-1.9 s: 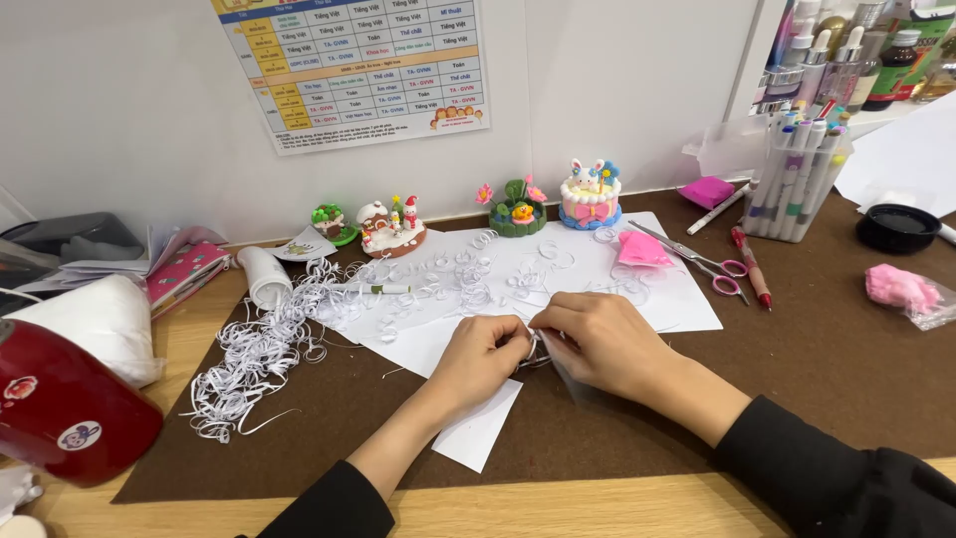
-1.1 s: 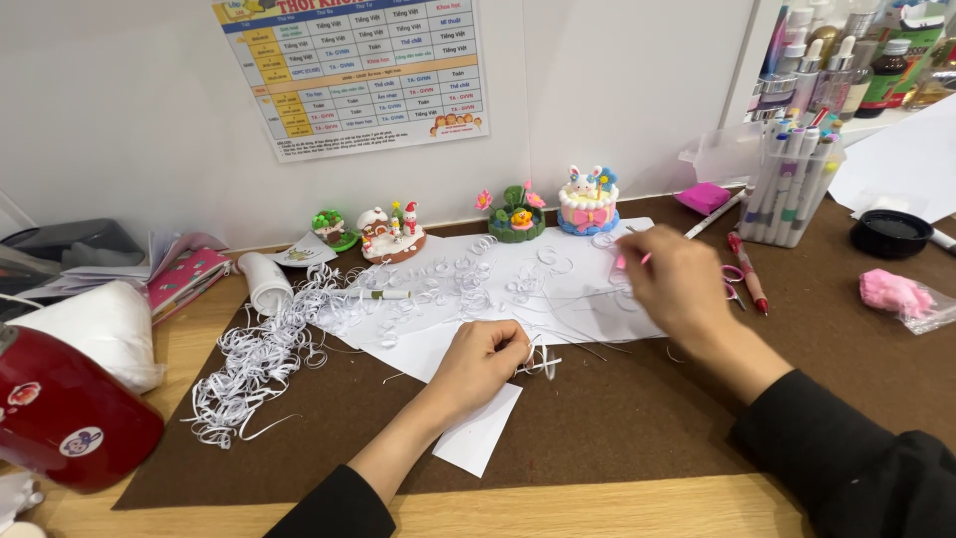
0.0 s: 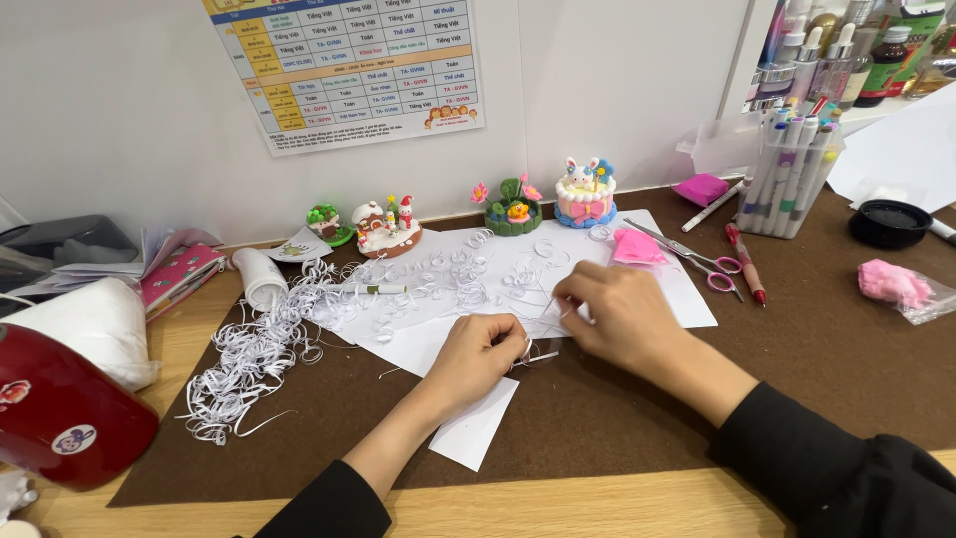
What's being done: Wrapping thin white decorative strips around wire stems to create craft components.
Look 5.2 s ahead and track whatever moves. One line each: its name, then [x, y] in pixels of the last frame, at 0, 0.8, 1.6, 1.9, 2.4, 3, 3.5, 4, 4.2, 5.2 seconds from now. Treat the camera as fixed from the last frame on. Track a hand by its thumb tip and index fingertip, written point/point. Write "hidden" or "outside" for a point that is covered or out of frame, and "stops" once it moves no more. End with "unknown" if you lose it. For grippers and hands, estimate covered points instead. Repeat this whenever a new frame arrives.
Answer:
left hand: [518, 341]/[520, 360] [344, 277]/[332, 286] [510, 319]/[507, 287] [510, 319]/[517, 311] [506, 319]/[501, 322] [505, 322]/[502, 318] [515, 330]/[506, 340] [504, 321]/[495, 333] [506, 318]/[500, 327] [500, 324]/[502, 326]
right hand: [561, 303]/[564, 300] [597, 291]/[595, 280] [560, 321]/[563, 318] [543, 321]/[542, 324] [549, 312]/[542, 311] [551, 312]/[548, 311] [544, 306]/[552, 309] [621, 257]/[616, 252] [567, 304]/[551, 261] [599, 264]/[598, 263]

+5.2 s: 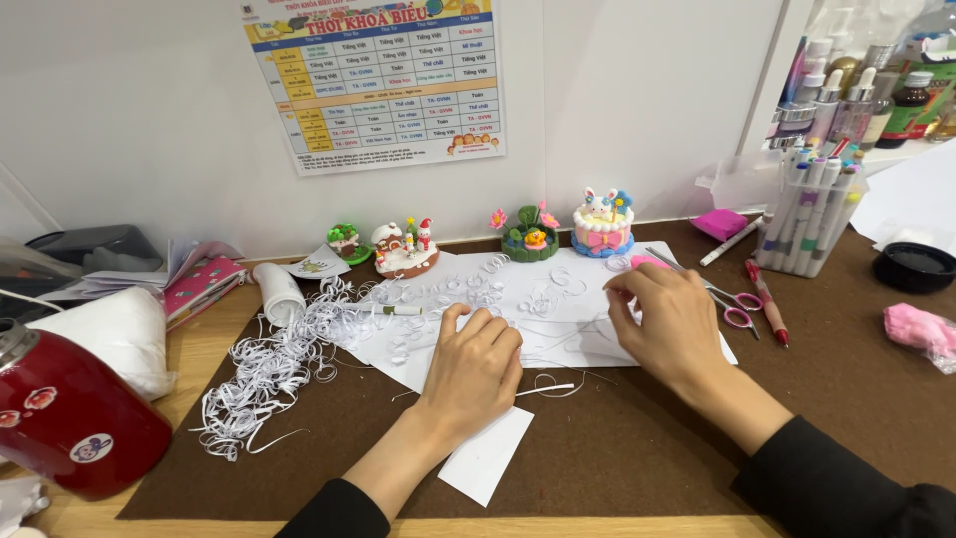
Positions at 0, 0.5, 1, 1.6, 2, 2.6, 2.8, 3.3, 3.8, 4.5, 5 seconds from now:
thin white paper strip: [526, 351] [535, 351] [538, 357] [521, 335] [536, 339] [520, 330] [540, 351] [544, 356] [541, 356] hidden hidden
left hand: [514, 351]/[515, 353] [520, 351]/[511, 357] [528, 348]/[527, 353] [509, 341]/[512, 339] [523, 349]/[526, 345] [501, 340]/[506, 335] [533, 354]/[540, 316] [534, 348]/[534, 355] [531, 349]/[524, 357] [273, 280]/[285, 267] [333, 348]/[336, 339]
right hand: [615, 295]/[614, 294] [553, 348]/[554, 348] [545, 358]/[561, 368] [615, 314]/[614, 313] [553, 338]/[540, 331] [577, 319]/[574, 325] [554, 348]/[549, 344] [554, 353]/[545, 350] [551, 356]/[536, 350] [553, 354]/[545, 345] [552, 357]/[546, 355]

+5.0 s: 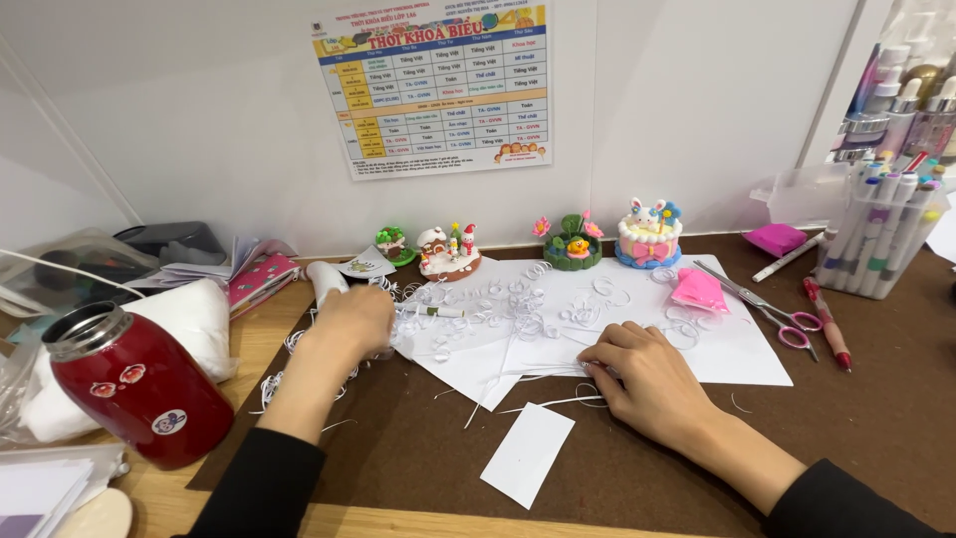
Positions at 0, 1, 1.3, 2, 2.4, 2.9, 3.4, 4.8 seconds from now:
thin white paper strip: hidden [415, 379] [391, 298] [578, 358] [578, 361] [574, 342] [582, 353] [581, 351]
left hand: [375, 345]/[378, 336] [394, 382]/[401, 384] [370, 299]/[378, 315] [560, 352]/[567, 362] [544, 356]/[561, 368] [537, 355]/[553, 365] [562, 351]/[569, 353] [579, 351]/[580, 331]
right hand: [590, 367]/[584, 364] [589, 370]/[582, 368] [587, 371]/[580, 367] [589, 362]/[576, 349] [588, 365]/[589, 363] [664, 317]/[665, 322] [601, 352]/[597, 353] [591, 347]/[587, 350]

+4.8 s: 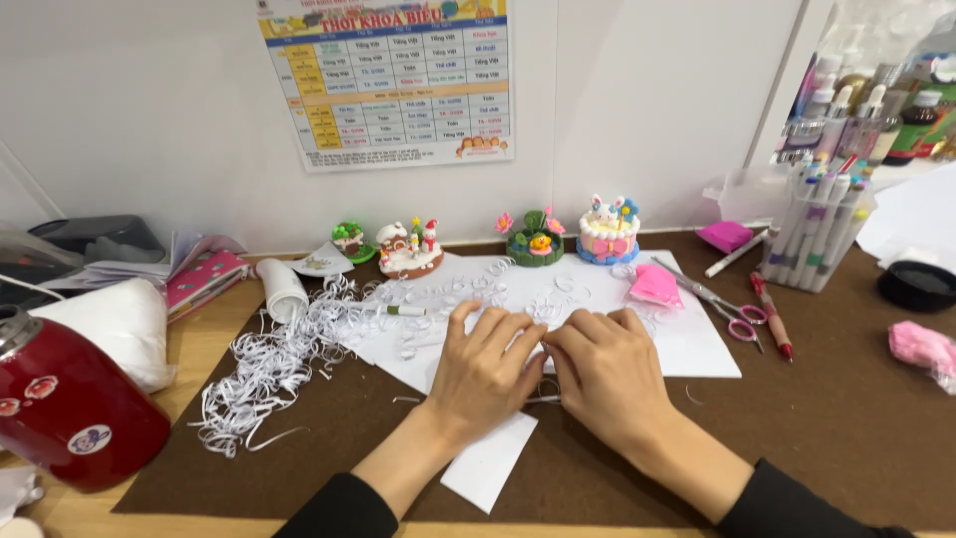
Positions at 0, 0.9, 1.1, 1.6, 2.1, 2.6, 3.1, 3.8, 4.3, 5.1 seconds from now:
thin white paper strip: [544, 347] [537, 341] [532, 334] [555, 360] [551, 367] [537, 346] hidden hidden hidden hidden
long white paper strip: hidden hidden hidden hidden hidden hidden hidden [469, 366] [543, 352] [548, 353]
left hand: [542, 347]/[543, 327] [525, 343]/[523, 348] [521, 333]/[525, 334] [544, 349]/[540, 356] [544, 356]/[541, 358] [524, 348]/[524, 354] [373, 318]/[376, 321] [476, 334]/[475, 342] [536, 354]/[542, 357] [528, 353]/[529, 362]
right hand: [554, 343]/[550, 346] [657, 294]/[649, 297] [603, 309]/[599, 307] [568, 338]/[564, 337] [558, 351]/[551, 351] [559, 349]/[548, 339] [565, 352]/[554, 345] [565, 338]/[556, 328] [547, 348]/[543, 347] [566, 338]/[569, 339]

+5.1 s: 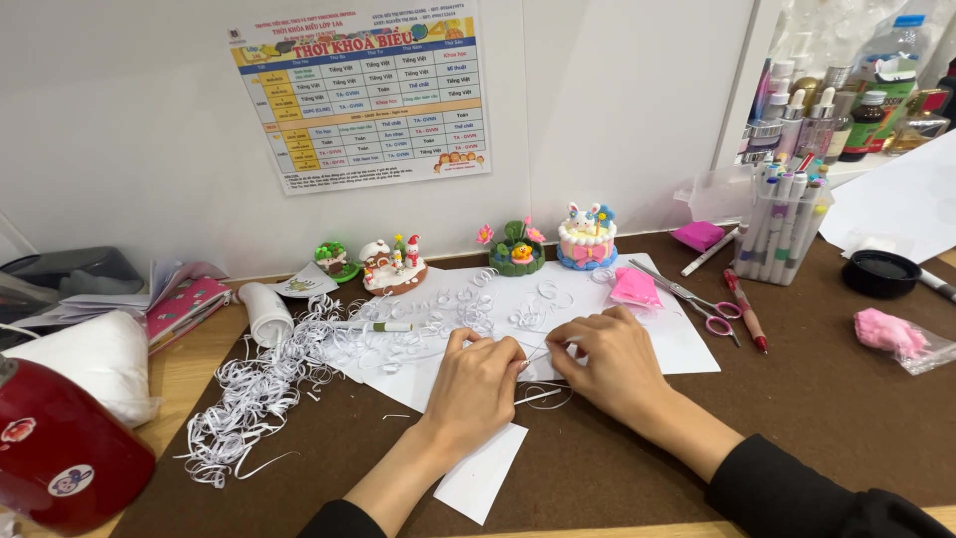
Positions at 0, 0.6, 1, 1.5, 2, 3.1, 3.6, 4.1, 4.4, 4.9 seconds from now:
long white paper strip: [535, 360] [533, 357] [520, 353] [521, 355] [529, 357] [527, 355] [530, 350] [512, 352] [522, 355] [529, 363]
left hand: [515, 361]/[516, 370] [509, 356]/[510, 364] [501, 354]/[504, 362] [505, 358]/[508, 365] [508, 358]/[510, 369] [515, 356]/[515, 366] [508, 358]/[510, 369] [501, 353]/[499, 364] [512, 356]/[512, 365] [531, 362]/[529, 339]
right hand: [552, 344]/[554, 345] [566, 346]/[560, 345] [630, 299]/[613, 299] [535, 359]/[526, 344] [542, 352]/[545, 350] [540, 349]/[537, 343] [559, 343]/[556, 337] [637, 296]/[635, 302] [548, 359]/[542, 335] [545, 360]/[534, 361]

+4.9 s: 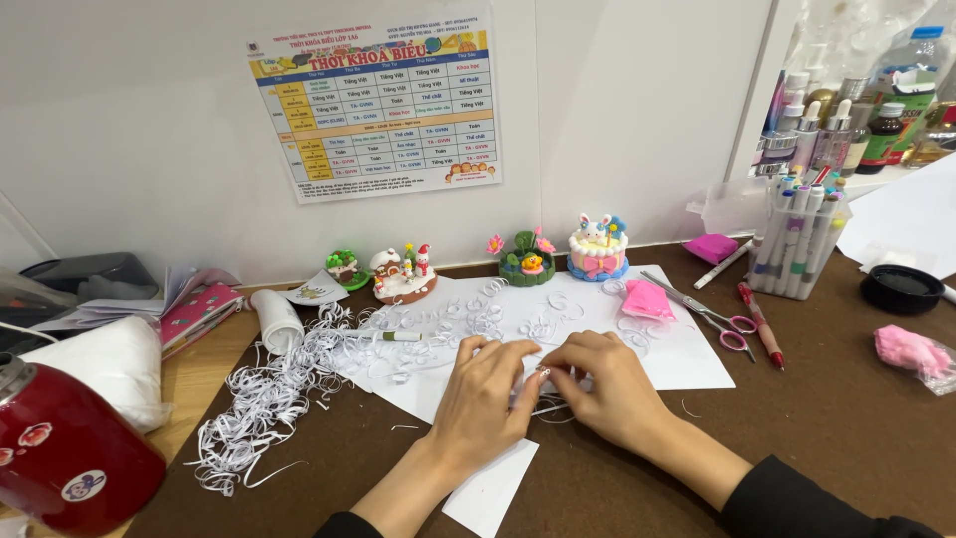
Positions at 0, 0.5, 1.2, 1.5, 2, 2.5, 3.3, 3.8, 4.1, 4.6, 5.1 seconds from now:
long white paper strip: [539, 375] [541, 367] [542, 371] [542, 383] [538, 384] [538, 390] [538, 381] [538, 376] [525, 379] [508, 346] hidden
left hand: [541, 374]/[539, 351] [535, 366]/[541, 377] [538, 379]/[546, 382] [532, 384]/[542, 392] [526, 386]/[533, 395] [526, 389]/[531, 397] [527, 379]/[530, 389] [526, 376]/[526, 392] [514, 374]/[513, 391] [501, 345]/[505, 359] [367, 292]/[313, 249]
right hand: [555, 372]/[544, 373] [552, 354]/[542, 351] [540, 370]/[534, 355] [548, 384]/[534, 358] [546, 373]/[540, 373] [573, 344]/[570, 346] [546, 369]/[541, 361] [570, 345]/[570, 341] [622, 326]/[615, 326] [559, 400]/[553, 386] [567, 371]/[564, 367]

